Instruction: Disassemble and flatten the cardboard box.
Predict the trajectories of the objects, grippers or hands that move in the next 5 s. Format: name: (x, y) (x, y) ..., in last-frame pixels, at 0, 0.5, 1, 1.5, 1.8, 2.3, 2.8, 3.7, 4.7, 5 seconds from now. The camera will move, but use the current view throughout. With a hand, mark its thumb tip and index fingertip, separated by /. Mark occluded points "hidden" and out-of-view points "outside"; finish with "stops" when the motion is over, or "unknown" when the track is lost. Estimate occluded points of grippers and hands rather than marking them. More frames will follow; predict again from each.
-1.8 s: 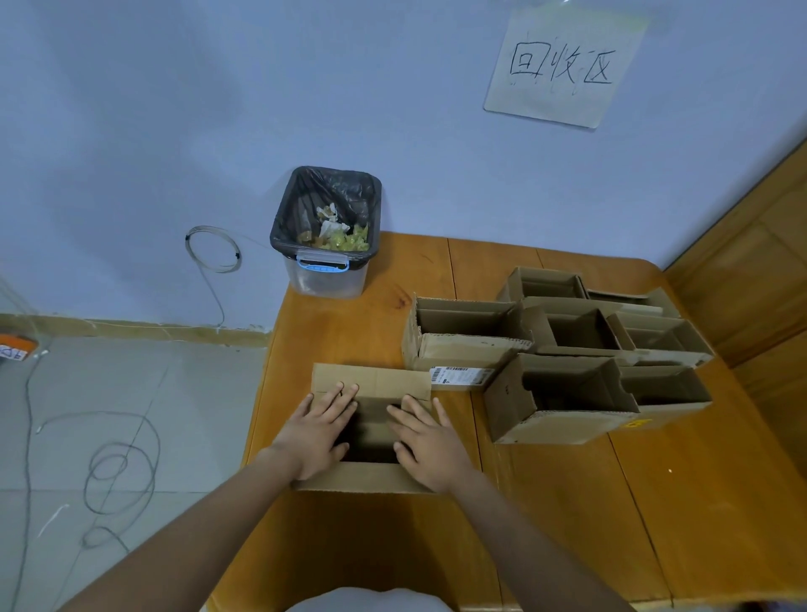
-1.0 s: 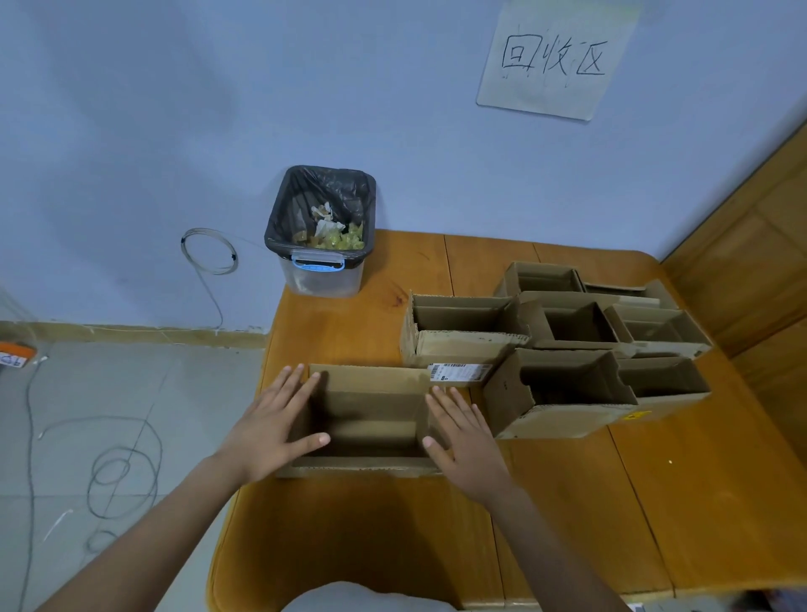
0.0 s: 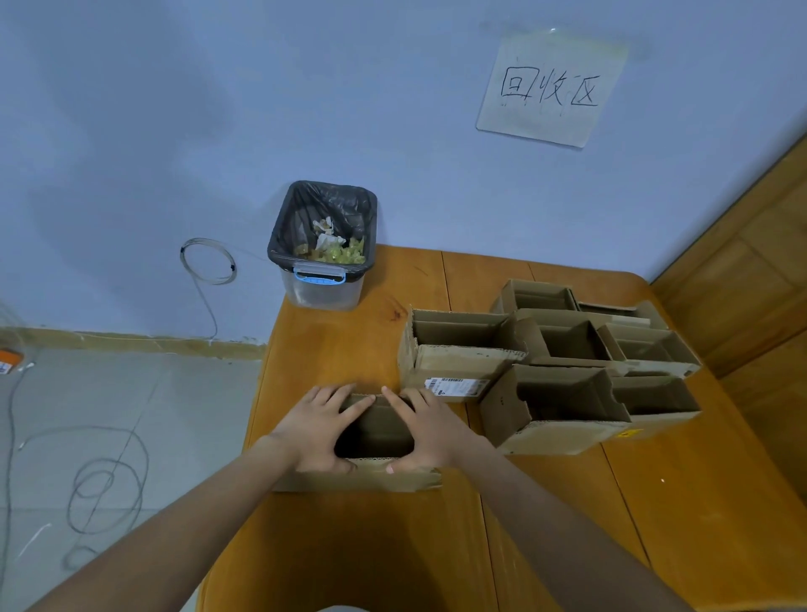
plain brown cardboard box: (366, 444) (371, 474) (362, 483) (342, 458) (332, 469) (356, 484) (356, 487) (372, 412) (630, 304) (670, 256)
left hand: (359, 465)/(374, 390) (364, 458)/(387, 388) (363, 432)/(365, 384) (366, 488)/(361, 427) (338, 507)/(339, 447) (357, 533)/(361, 474) (329, 513)/(315, 452) (330, 421)/(302, 367) (594, 294)/(553, 242) (632, 243)/(594, 199)
right hand: (383, 465)/(384, 386) (397, 453)/(396, 386) (403, 423)/(428, 384) (379, 477)/(391, 436) (359, 485)/(366, 448) (393, 497)/(393, 463) (393, 494)/(402, 461) (423, 393)/(438, 367) (693, 295)/(704, 261) (725, 249)/(738, 218)

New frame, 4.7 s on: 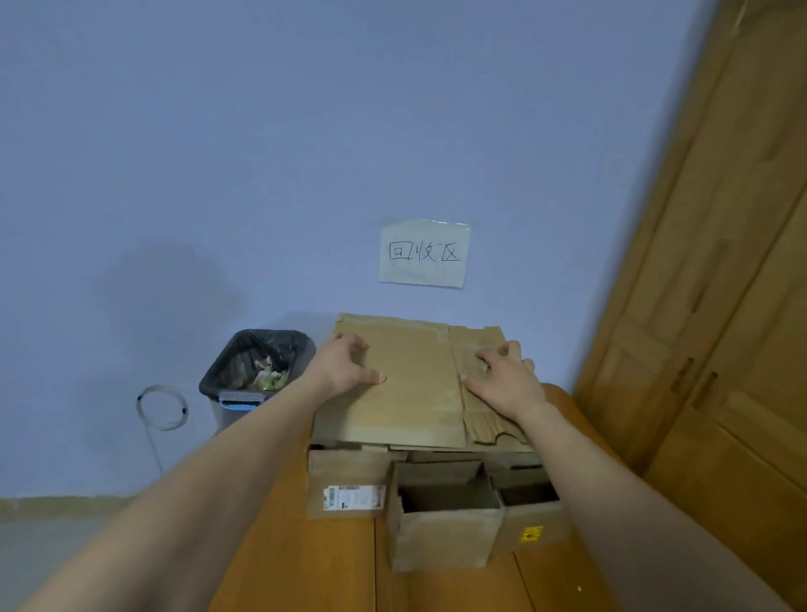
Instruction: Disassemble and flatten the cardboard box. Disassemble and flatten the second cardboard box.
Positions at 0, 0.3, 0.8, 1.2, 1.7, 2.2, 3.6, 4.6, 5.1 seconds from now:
plain brown cardboard box: (419, 385) (455, 351) (492, 318) (465, 319) (435, 360) (417, 399) (406, 394) stops
left hand: (386, 378)/(365, 347) (424, 344)/(403, 319) (478, 313)/(454, 293) (455, 313)/(432, 295) (423, 355)/(404, 340) (403, 397)/(386, 386) (416, 348)/(407, 343) (358, 472)/(369, 418) (350, 480)/(359, 430)
right hand: (462, 374)/(478, 352) (492, 342)/(505, 323) (522, 309)/(527, 295) (489, 311)/(493, 303) (455, 354)/(459, 348) (438, 390)/(437, 382) (452, 342)/(451, 345) (380, 425)/(376, 393) (366, 479)/(361, 422)

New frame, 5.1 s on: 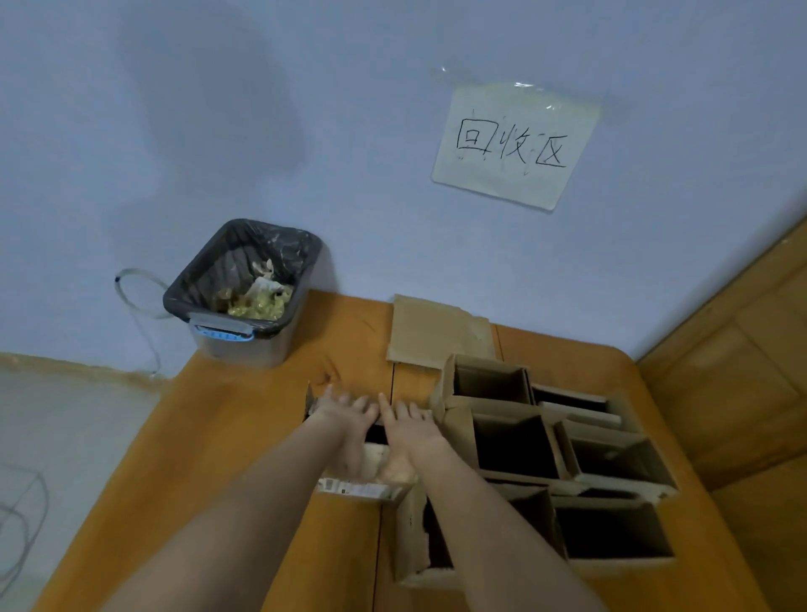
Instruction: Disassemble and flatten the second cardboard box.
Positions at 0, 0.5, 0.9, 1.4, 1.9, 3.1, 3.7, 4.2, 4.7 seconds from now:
cardboard box with white shipping label: (366, 449) (341, 472) (296, 480) (260, 508) (237, 527) (215, 587) (213, 553) (183, 476) (183, 504)
left hand: (357, 472)/(376, 397) (314, 509)/(346, 428) (244, 569)/(280, 459) (192, 593)/(224, 484) (145, 592)/(187, 516) (133, 590)/(139, 504) (107, 541)/(139, 451) (120, 506)/(181, 461) (131, 570)/(149, 521)
right hand: (378, 478)/(382, 391) (345, 506)/(350, 424) (288, 558)/(292, 461) (219, 594)/(239, 490) outside/(200, 566) (138, 574)/(160, 487) (133, 529)/(166, 450) (155, 542)/(205, 472) outside/(185, 544)

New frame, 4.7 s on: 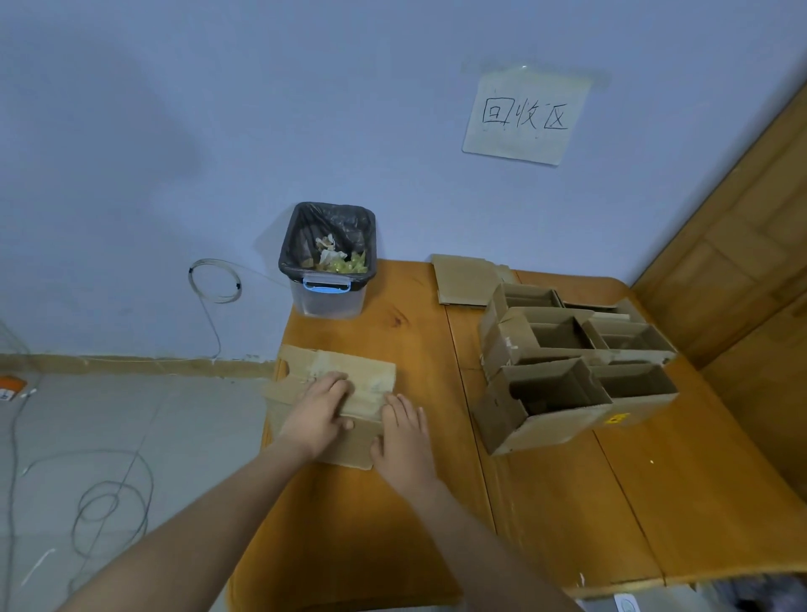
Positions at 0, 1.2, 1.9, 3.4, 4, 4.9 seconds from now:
cardboard box with white shipping label: (334, 406) (366, 400) stops
left hand: (351, 418)/(350, 391) (372, 403)/(366, 370) (373, 403)/(365, 371) (374, 406)/(367, 374) stops
right hand: (376, 437)/(379, 400) (402, 413)/(384, 384) (402, 419)/(382, 402) (399, 416)/(390, 414) (397, 418)/(385, 412) (395, 422)/(387, 416)

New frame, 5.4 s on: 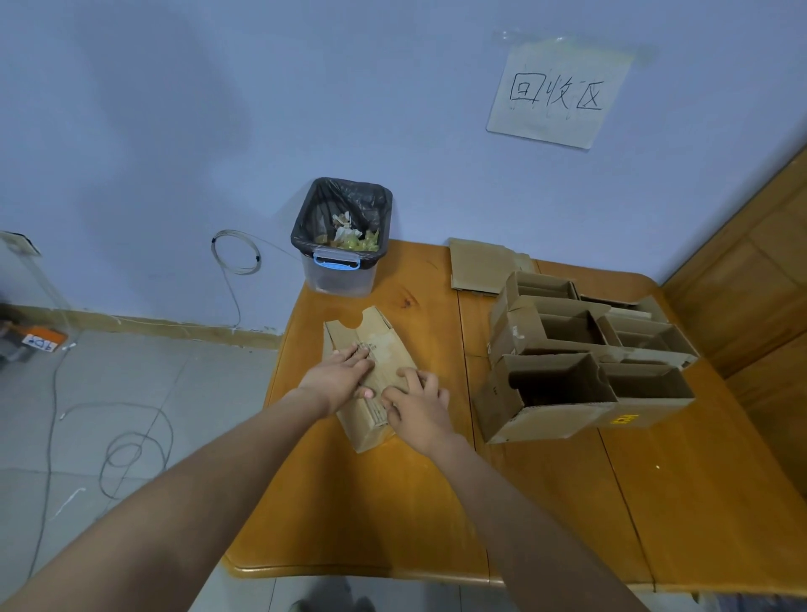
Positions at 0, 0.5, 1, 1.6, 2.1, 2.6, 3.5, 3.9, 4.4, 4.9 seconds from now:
left hand: (376, 389)/(370, 355) (362, 385)/(358, 350) (370, 383)/(369, 349) (367, 375)/(373, 343) stops
right hand: (390, 405)/(386, 408) (385, 399)/(371, 392) (386, 389)/(382, 390) (383, 392)/(382, 388) (376, 379)/(381, 382) (389, 384)/(394, 385) (395, 374)/(399, 382) (411, 386)/(407, 390) (419, 356)/(406, 349) (406, 382)/(382, 381)

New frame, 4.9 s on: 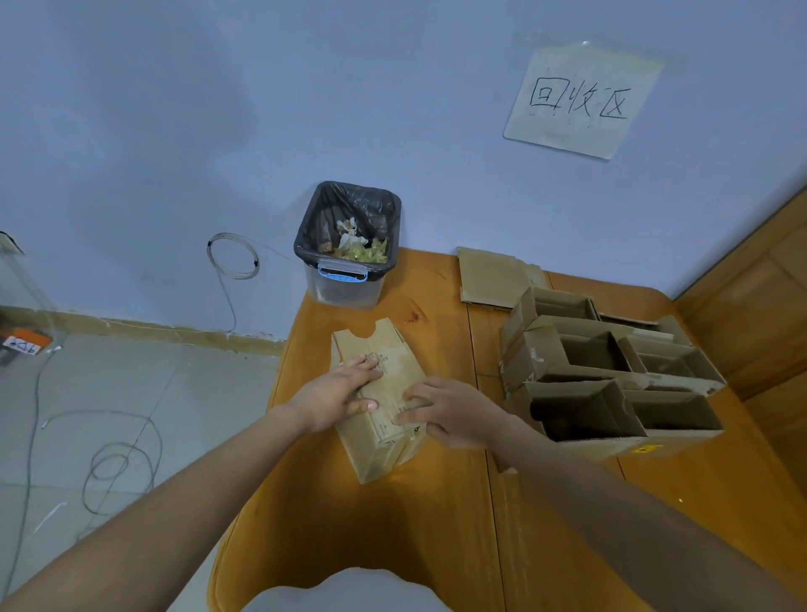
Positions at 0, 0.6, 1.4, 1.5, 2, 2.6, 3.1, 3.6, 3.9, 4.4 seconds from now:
left hand: (379, 402)/(382, 366) (380, 402)/(383, 367) (390, 376)/(395, 348) (395, 375)/(397, 345) (401, 374)/(403, 345) (396, 374)/(398, 345) (398, 377)/(400, 346) stops
right hand: (423, 417)/(396, 414) (434, 420)/(402, 416) (406, 409)/(400, 403) (413, 409)/(405, 407) (422, 416)/(412, 415) (418, 418)/(406, 413) (413, 414)/(411, 418) stops

